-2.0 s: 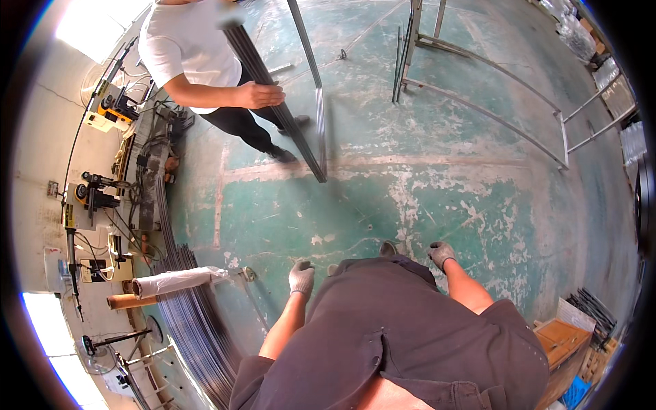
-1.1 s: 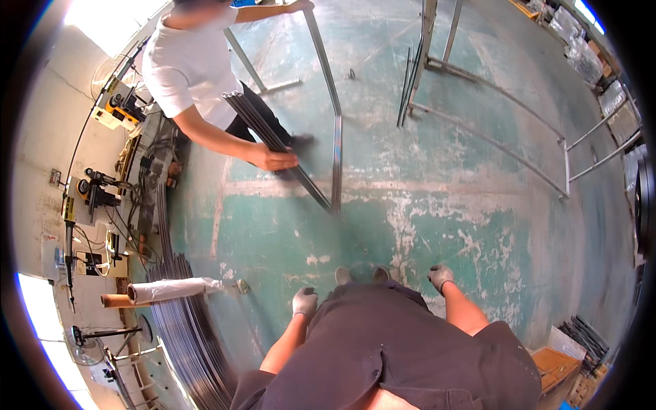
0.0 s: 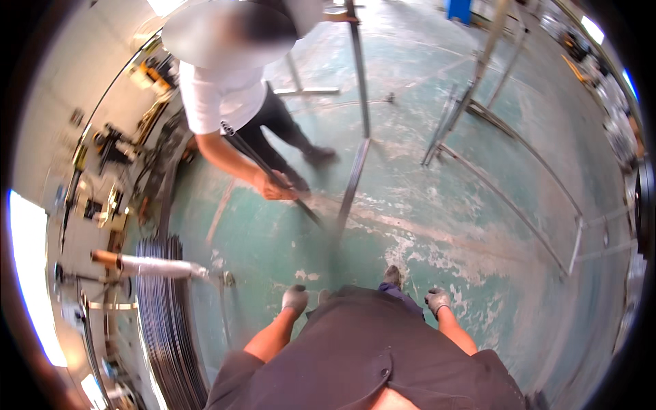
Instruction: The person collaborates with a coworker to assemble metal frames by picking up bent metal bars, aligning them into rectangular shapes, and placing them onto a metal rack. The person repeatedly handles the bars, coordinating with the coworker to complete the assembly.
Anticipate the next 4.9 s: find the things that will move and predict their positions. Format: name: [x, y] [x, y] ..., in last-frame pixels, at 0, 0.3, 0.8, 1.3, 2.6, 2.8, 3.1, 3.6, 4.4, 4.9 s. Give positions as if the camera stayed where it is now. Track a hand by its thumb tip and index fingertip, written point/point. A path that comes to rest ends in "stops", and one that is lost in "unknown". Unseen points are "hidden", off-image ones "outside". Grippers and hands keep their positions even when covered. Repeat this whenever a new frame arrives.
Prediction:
bundle of U-shaped bent metal bars: [354, 184] [354, 184] [354, 184] [354, 184] [354, 184] [354, 184] [354, 184] [353, 176] [357, 170] [357, 171]
left hand: [306, 294]/[304, 288] [349, 280]/[345, 272] [326, 284]/[324, 279] [317, 274]/[317, 270] [369, 249]/[359, 255] [355, 254]/[348, 256] [318, 241]/[308, 243] [258, 164]/[232, 172] [243, 169]/[229, 166] [242, 169]/[228, 168]
right hand: [428, 296]/[429, 292] [452, 268]/[451, 263] [439, 264]/[437, 258] [434, 240]/[436, 237] [434, 204]/[430, 203] [435, 198]/[431, 196] [435, 197]/[431, 194] [430, 189]/[426, 188] [432, 195]/[428, 195] [436, 201]/[432, 200]

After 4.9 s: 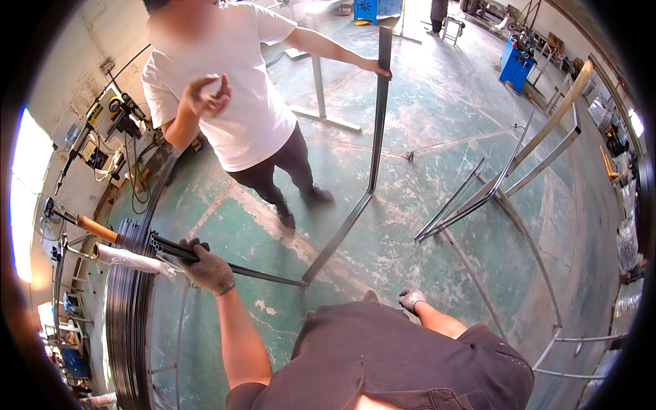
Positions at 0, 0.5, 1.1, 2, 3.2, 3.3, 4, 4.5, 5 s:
bundle of U-shaped bent metal bars: [338, 238] [342, 237] [356, 213] [391, 107] [445, 14] [445, 13] [431, 11] outside [417, 4]
left hand: [195, 247]/[184, 239] [195, 246]/[184, 239] [190, 251]/[181, 247] [221, 177]/[228, 188] [432, 14]/[432, 17] [435, 12]/[435, 16] [437, 0]/[439, 1] outside [392, 10]/[391, 11]
right hand: [402, 301]/[400, 296] [401, 295]/[400, 290] [403, 150]/[409, 143] [407, 49]/[409, 56] outside outside outside [428, 2]/[430, 2] outside

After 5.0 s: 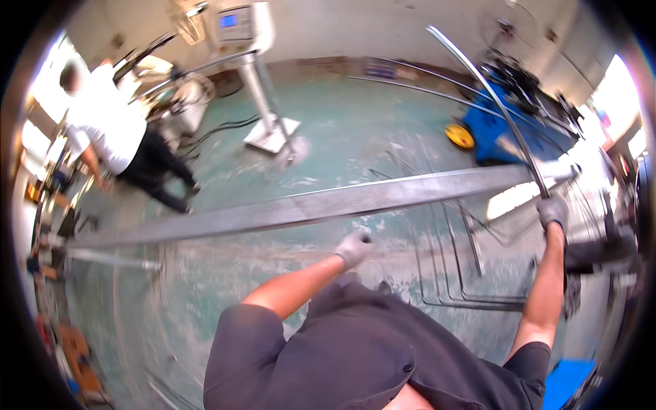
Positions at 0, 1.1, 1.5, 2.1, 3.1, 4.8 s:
left hand: [371, 247]/[369, 246] [193, 365]/[194, 365] [134, 343]/[137, 343] [90, 308]/[92, 309] [69, 248]/[70, 249] [75, 233]/[74, 231]
right hand: [544, 203]/[548, 201] [223, 288]/[228, 285] [150, 288]/[154, 285] [100, 284]/[102, 282] [77, 220]/[78, 213] [72, 216]/[73, 215]

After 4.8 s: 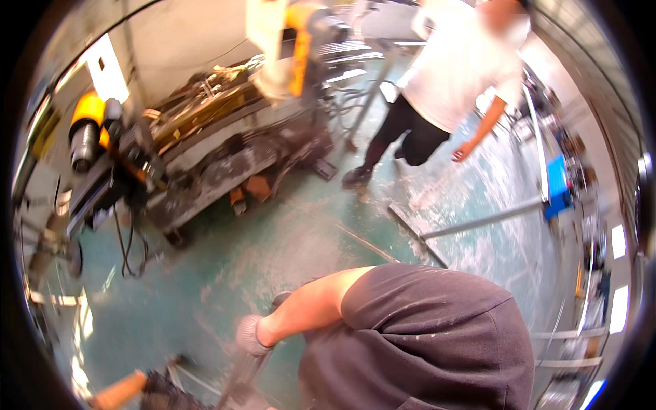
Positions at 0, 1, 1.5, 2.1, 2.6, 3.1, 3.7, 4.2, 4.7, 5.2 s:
bundle of straight metal bars: [238, 381] [227, 341] [234, 333] [210, 321] [218, 327] [236, 323] [246, 309] [260, 298] [248, 308] hidden
left hand: [248, 390]/[239, 390] [203, 365]/[205, 363] [205, 361]/[207, 357] [187, 375]/[187, 368] [187, 398]/[186, 390] [201, 398]/[200, 391] [197, 401]/[197, 393] [204, 395]/[206, 390] [200, 397]/[201, 387] outside
right hand: [258, 351]/[258, 345] [269, 275]/[262, 269] [295, 270]/[284, 258] [323, 356]/[327, 345] [355, 338]/[358, 330] [348, 344]/[351, 336] [349, 344]/[351, 335] [351, 339]/[354, 331] [288, 342]/[290, 327] [254, 338]/[259, 334]

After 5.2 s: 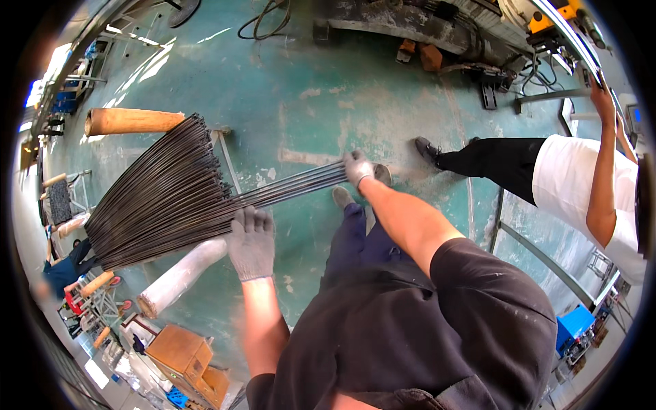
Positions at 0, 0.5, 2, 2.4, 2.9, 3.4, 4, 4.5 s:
bundle of straight metal bars: [220, 210] [194, 233] hidden hidden [113, 138] stops
left hand: [233, 223]/[242, 213] [233, 238]/[239, 231] [118, 38]/[122, 35] [98, 42]/[102, 39] [117, 9]/[116, 12] [106, 14]/[113, 15] [105, 15]/[112, 15] [105, 23]/[109, 23]
right hand: [345, 153]/[350, 155] [289, 217]/[291, 212] outside/[249, 2] outside outside outside outside outside

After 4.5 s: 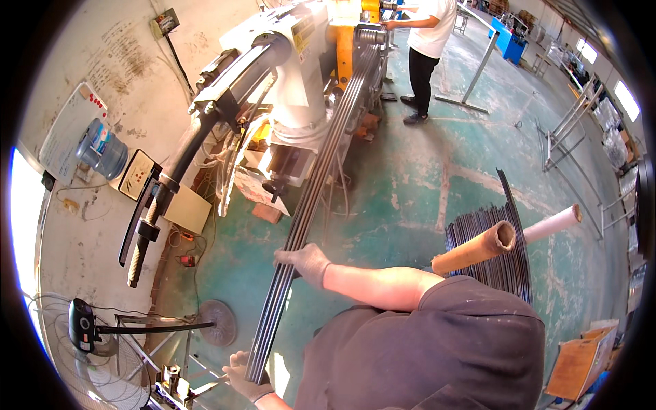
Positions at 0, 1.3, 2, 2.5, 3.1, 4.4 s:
bundle of straight metal bars: [316, 184] [307, 235] [306, 239] [314, 197] [318, 184] [299, 215]
left hand: [223, 366]/[235, 356] [229, 359]/[239, 352] [228, 356]/[240, 349] [223, 358]/[234, 349] [228, 357]/[239, 349] [264, 373]/[271, 370]
right hand: [278, 255]/[280, 259] [291, 237]/[289, 241] [293, 231]/[291, 232] [283, 240]/[286, 245] [286, 239]/[289, 244] [369, 272]/[369, 279]

